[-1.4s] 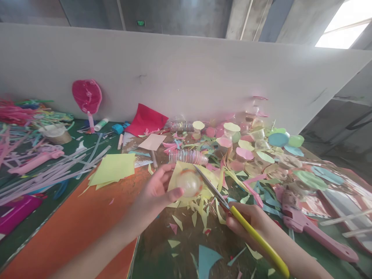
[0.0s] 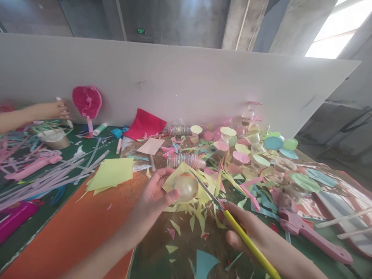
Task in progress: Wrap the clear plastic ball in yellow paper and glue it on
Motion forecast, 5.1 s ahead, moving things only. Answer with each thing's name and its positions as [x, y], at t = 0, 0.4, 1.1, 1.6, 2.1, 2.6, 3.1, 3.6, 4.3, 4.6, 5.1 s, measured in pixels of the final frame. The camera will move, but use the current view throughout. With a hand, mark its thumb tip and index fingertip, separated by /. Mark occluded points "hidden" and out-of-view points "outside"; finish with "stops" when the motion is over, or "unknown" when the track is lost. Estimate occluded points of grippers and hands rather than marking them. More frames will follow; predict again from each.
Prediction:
left hand: [178, 186]/[173, 173] [179, 190]/[175, 176] [179, 190]/[175, 174] [181, 191]/[175, 173] [183, 191]/[175, 173] [181, 189]/[173, 170] [176, 183]/[169, 168] [180, 190]/[172, 171] stops
right hand: [219, 236]/[222, 230] [222, 229]/[230, 235] [220, 226]/[232, 233] [223, 230]/[227, 231] [218, 226]/[234, 234] [216, 230]/[236, 235] [220, 231]/[231, 233] [216, 232]/[233, 234] [223, 224]/[236, 235] [222, 224]/[237, 235] [214, 228]/[237, 234]

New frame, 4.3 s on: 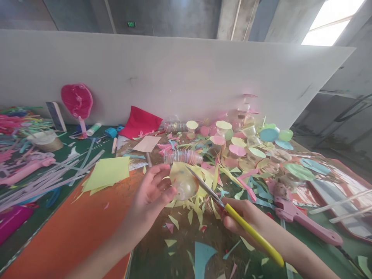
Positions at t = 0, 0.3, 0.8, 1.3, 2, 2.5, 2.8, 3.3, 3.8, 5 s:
right hand: [218, 217]/[232, 226] [217, 216]/[233, 226] [210, 221]/[233, 225] [211, 225]/[228, 222] [210, 222]/[231, 227] [211, 218]/[231, 225] [214, 219]/[233, 227] [222, 223]/[225, 223] [222, 223]/[220, 219] [217, 220]/[228, 224]

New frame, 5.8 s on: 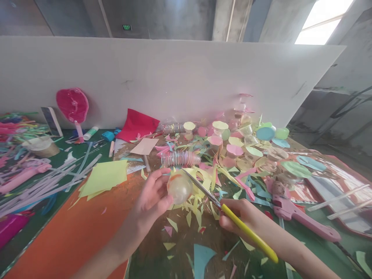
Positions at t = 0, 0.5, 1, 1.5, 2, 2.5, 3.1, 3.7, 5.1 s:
clear plastic half-ball with yellow paper: [180, 188] [181, 193] [178, 188] [182, 186] [181, 185] [184, 188] [184, 188] [183, 187] [180, 195]
left hand: [172, 190]/[170, 172] [176, 197]/[173, 176] [171, 190]/[170, 174] [175, 192]/[170, 175] [173, 188]/[170, 174] [178, 193]/[175, 178] [173, 189]/[173, 176] [173, 188]/[172, 175] [174, 196]/[175, 182]
right hand: [211, 224]/[233, 226] [214, 226]/[226, 226] [213, 216]/[228, 224] [213, 221]/[225, 223] [213, 223]/[228, 224] [212, 223]/[228, 225] [210, 220]/[233, 225] [215, 222]/[228, 224] [217, 226]/[219, 221]

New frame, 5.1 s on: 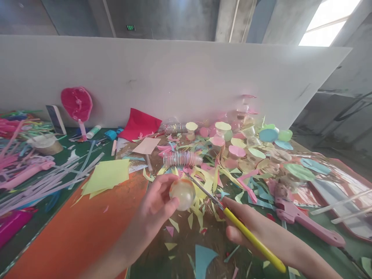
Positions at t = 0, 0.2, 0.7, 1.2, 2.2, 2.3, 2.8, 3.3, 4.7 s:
clear plastic half-ball with yellow paper: [183, 195] [185, 195] [185, 194] [186, 188] [187, 188] [187, 187] [181, 189] [185, 193] [186, 192]
right hand: [220, 226]/[221, 222] [220, 226]/[226, 226] [214, 231]/[233, 228] [212, 222]/[233, 227] [219, 223]/[230, 226] [216, 220]/[231, 225] [220, 221]/[227, 224] [215, 226]/[227, 226] [217, 225]/[229, 227]

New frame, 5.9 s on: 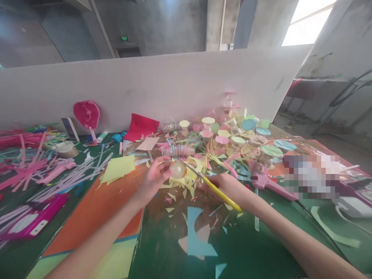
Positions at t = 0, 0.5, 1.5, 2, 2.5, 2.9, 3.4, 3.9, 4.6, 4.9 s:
yellow-handled scissors: [209, 184] [208, 182] [200, 174] stops
clear plastic half-ball with yellow paper: [178, 169] [178, 169] [188, 182] [187, 183] [188, 184] [190, 187] [190, 190] [181, 177] [181, 179] [185, 179]
left hand: [173, 170]/[170, 161] [174, 175]/[170, 161] [192, 187]/[188, 174] [192, 187]/[188, 176] [194, 189]/[195, 177] [197, 194]/[198, 178] [194, 199]/[198, 184] [183, 185]/[185, 171] [180, 180]/[183, 171] [181, 179]/[184, 173]
right hand: [197, 187]/[214, 198] [198, 182]/[212, 187] [196, 192]/[190, 180] [202, 185]/[195, 187] [202, 185]/[199, 191] [209, 186]/[198, 192] [207, 192]/[198, 197] [223, 167]/[223, 172] [213, 171]/[212, 176] [204, 180]/[199, 171]

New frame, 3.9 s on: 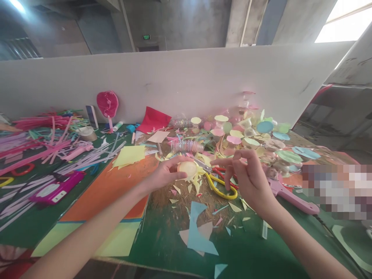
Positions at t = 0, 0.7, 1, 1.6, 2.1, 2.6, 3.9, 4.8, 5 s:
clear plastic half-ball with yellow paper: [187, 169] [186, 170] [191, 171] [200, 184] stops
clear plastic half-ball: hidden hidden hidden hidden hidden hidden [180, 155] [188, 163] [190, 165]
left hand: [189, 175]/[192, 163] [187, 170]/[190, 163] [187, 170]/[190, 165] [189, 169]/[195, 168] [177, 143]/[174, 148] unknown
right hand: [233, 161]/[233, 166] [221, 167]/[219, 172] [211, 174]/[207, 165] [204, 187]/[201, 177] [206, 187]/[198, 171] [206, 189]/[198, 174] [204, 187]/[201, 176] [203, 184]/[198, 179] [203, 182]/[202, 163]

